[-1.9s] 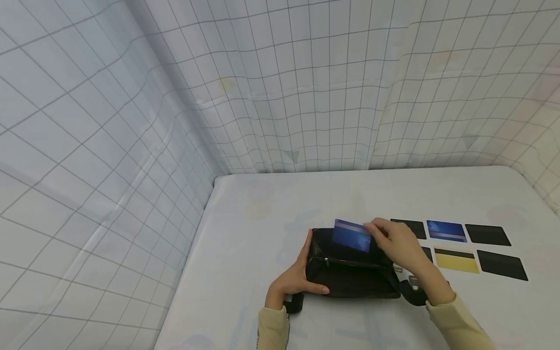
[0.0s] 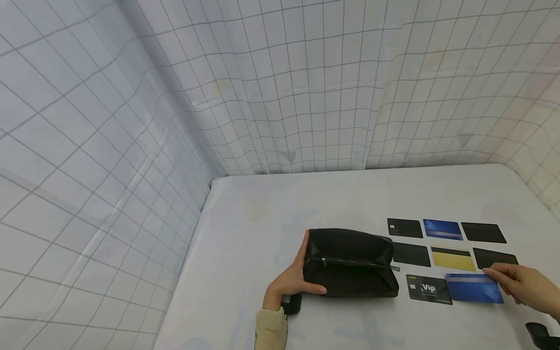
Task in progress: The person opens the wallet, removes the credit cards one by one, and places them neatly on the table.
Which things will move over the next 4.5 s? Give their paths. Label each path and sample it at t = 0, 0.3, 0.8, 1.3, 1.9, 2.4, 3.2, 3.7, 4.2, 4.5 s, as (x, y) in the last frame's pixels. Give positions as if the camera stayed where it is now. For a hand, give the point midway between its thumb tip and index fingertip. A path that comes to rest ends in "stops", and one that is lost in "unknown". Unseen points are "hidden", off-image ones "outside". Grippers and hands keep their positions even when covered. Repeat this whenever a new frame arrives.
brown wallet with black interior: hidden hidden hidden (350, 264) (350, 264) (349, 264) (349, 264) (348, 261) (348, 254) (348, 251)
right hand: (471, 273) (474, 278) (476, 282) (473, 282) (429, 246) (349, 263) (346, 269) (349, 264) (350, 256) (350, 250)

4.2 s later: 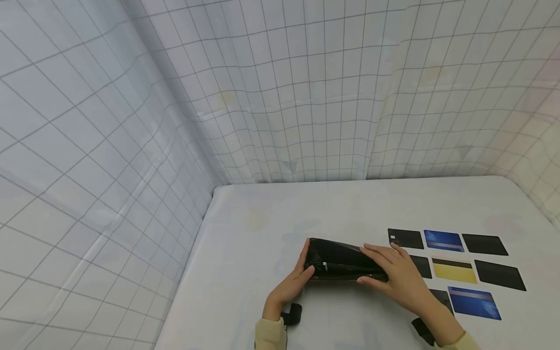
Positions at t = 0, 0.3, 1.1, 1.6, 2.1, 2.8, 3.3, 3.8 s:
right hand: (350, 265) (351, 259) (350, 254) (350, 253) (350, 252) (364, 257) (371, 262) (371, 252)

